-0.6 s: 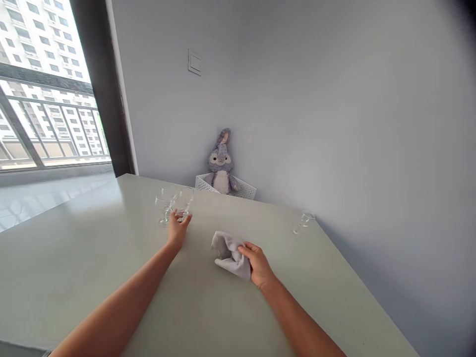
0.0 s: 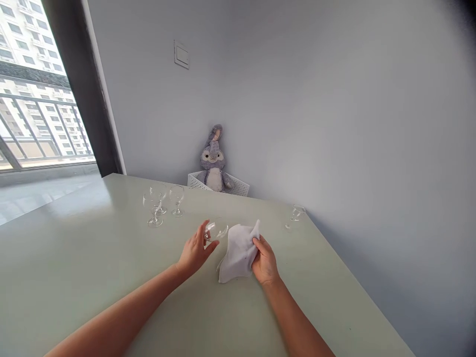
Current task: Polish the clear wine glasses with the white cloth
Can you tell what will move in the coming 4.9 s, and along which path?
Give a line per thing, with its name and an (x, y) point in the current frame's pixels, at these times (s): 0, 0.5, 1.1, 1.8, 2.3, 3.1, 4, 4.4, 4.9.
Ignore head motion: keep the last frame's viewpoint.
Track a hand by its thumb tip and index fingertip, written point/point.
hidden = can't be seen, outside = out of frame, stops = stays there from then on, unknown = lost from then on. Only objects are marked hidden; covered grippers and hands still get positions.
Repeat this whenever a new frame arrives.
white cloth: (239, 254) (221, 272) (226, 260) (234, 274) (236, 249) (236, 248) (220, 275) (229, 246) (229, 258)
clear wine glass: (215, 233) (225, 243) (229, 250) (235, 255) (231, 255) (234, 252) (218, 247) (207, 238) (214, 242)
left hand: (215, 239)/(208, 222) (221, 250)/(221, 231) (218, 250)/(228, 236) (227, 260)/(226, 260) (225, 258)/(223, 270) (220, 256)/(223, 253) (220, 241)/(224, 234) (210, 229)/(211, 232) (223, 250)/(214, 232)
right hand: (254, 238)/(251, 234) (233, 250)/(223, 244) (227, 261)/(224, 255) (239, 269)/(237, 265) (243, 261)/(233, 268) (241, 235)/(232, 238) (227, 251)/(221, 263) (231, 259)/(226, 256) (234, 246)/(229, 243)

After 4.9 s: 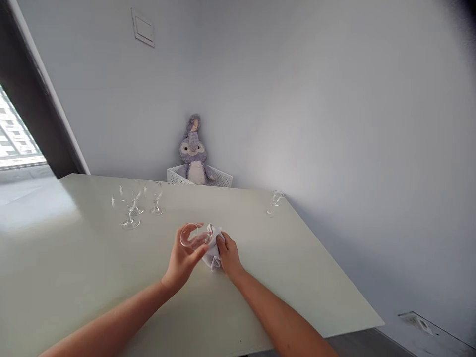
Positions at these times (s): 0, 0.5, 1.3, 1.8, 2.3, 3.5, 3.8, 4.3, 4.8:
white cloth: (213, 250) (215, 256) (210, 289) (210, 289) (210, 289) (221, 275) (234, 266) (232, 249) (222, 255)
clear wine glass: (194, 237) (186, 236) (253, 209) (259, 205) (264, 202) stops
clear wine glass: (155, 196) (155, 196) (155, 196) (155, 196) (155, 196) (153, 196) (171, 195) (218, 230) (224, 232)
left hand: (206, 243)/(195, 227) (200, 242)/(182, 223) (213, 254)/(212, 236) (208, 253)/(213, 245) (208, 249)/(212, 243) (164, 197)/(150, 197) (180, 199)/(172, 198) (218, 238)/(209, 218) (216, 241)/(214, 224)
right hand: (217, 237)/(213, 235) (226, 231)/(219, 244) (246, 215)/(244, 218) unknown

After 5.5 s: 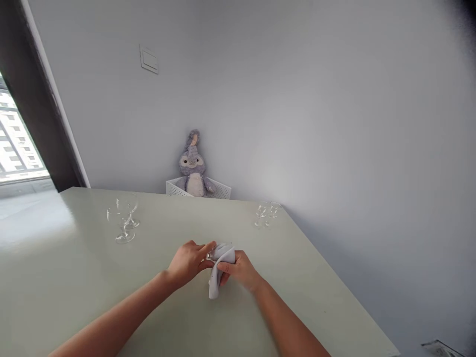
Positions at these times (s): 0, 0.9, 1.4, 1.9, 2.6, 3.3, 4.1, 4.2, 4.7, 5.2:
white cloth: (221, 266) (210, 274) (214, 271) (215, 270) (201, 260) (209, 254) (197, 292) stops
clear wine glass: (221, 255) (208, 267) (215, 261) (216, 260) (203, 264) (212, 234) (186, 224) (192, 226) (249, 221) (251, 213)
left hand: (214, 262)/(215, 249) (198, 272)/(192, 282) (203, 267)/(190, 273) (203, 263)/(196, 265) (197, 272)/(195, 279) (206, 252)/(208, 234) (197, 225)/(184, 215) (204, 230)/(191, 218) (191, 247)/(183, 234) (181, 241)/(177, 238)
right hand: (220, 264)/(217, 269) (208, 290)/(209, 291) (218, 272)/(214, 276) (213, 276)/(212, 279) (206, 267)/(199, 258) (209, 247)/(202, 247) (207, 266)/(208, 256) (216, 252)/(219, 241) (244, 226)/(244, 227) (246, 218)/(247, 219)

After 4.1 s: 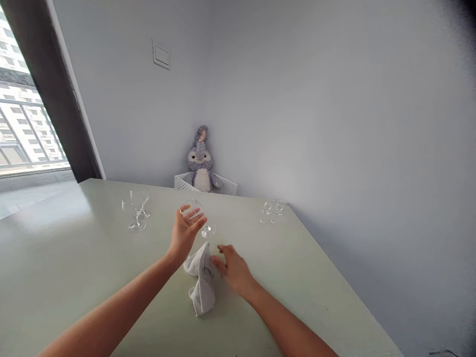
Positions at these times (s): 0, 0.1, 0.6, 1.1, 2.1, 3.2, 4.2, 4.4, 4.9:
white cloth: (202, 280) (202, 280) (202, 280) (202, 280) (217, 270) (214, 270) (218, 263) (220, 270) (219, 259)
clear wine glass: (195, 216) (200, 219) (254, 217) (257, 209) stops
clear wine glass: (134, 212) (134, 212) (134, 212) (134, 212) (139, 209) (213, 250) (221, 245) (221, 250) (222, 244)
left hand: (204, 219)/(192, 208) (212, 223)/(199, 212) (198, 239)/(191, 227) (189, 233)/(185, 230) (155, 211)/(140, 209) (212, 253)/(219, 236) (212, 250)/(214, 243) (213, 253)/(209, 264) (210, 247)/(209, 246)
right hand: (213, 257)/(214, 248) (222, 245)/(225, 235) (250, 222)/(249, 224) (252, 214)/(252, 215) (224, 245)/(226, 241) (211, 267)/(210, 266) (227, 245)/(222, 246) (224, 260)/(220, 257) (221, 259)/(218, 251)

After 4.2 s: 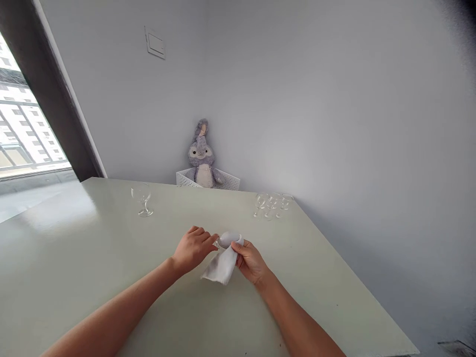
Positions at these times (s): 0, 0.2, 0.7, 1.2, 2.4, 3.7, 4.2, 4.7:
white cloth: (225, 260) (227, 267) (225, 256) (249, 224) (226, 249) (214, 274) (217, 270) (217, 270)
clear wine glass: (227, 242) (227, 247) (228, 240) (226, 234) (230, 229) (207, 230) (235, 224) (266, 212)
left hand: (218, 246)/(220, 239) (219, 249)/(215, 261) (216, 243)/(214, 243) (217, 241)/(212, 250) (224, 254)/(228, 232) (218, 238)/(205, 224) (234, 238)/(226, 213) (204, 243)/(204, 233)
right hand: (233, 241)/(228, 242) (231, 257)/(226, 254) (227, 256)/(224, 247) (253, 233)/(242, 223) (225, 244)/(221, 238) (219, 246)/(212, 253) (232, 233)/(228, 231) (262, 221)/(259, 225)

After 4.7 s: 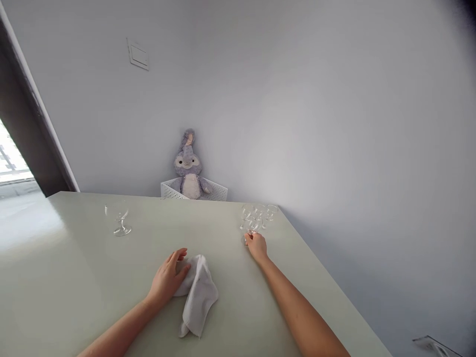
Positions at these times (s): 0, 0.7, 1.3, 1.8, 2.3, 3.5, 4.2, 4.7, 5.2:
white cloth: (198, 294) (198, 294) (195, 291) (216, 263) (194, 283) (199, 302) (204, 288) (194, 264) (212, 272)
clear wine glass: (118, 218) (118, 218) (133, 219) (192, 242) (201, 255) (204, 271) (205, 273) (197, 264) (210, 258)
left hand: (187, 264)/(187, 252) (127, 235)/(107, 237) (146, 219)/(140, 214) (190, 253)/(186, 236) (195, 262)/(196, 246) (195, 273)/(189, 284) (195, 278)/(189, 292) (194, 269)/(185, 281) (203, 271)/(204, 254)
right hand: (248, 234)/(245, 239) (230, 255)/(227, 266) (207, 265)/(205, 266) (231, 247)/(228, 238) (203, 272)/(196, 274) (204, 292)/(202, 284) (209, 282)/(206, 288) (196, 286)/(190, 262) (227, 246)/(214, 255)

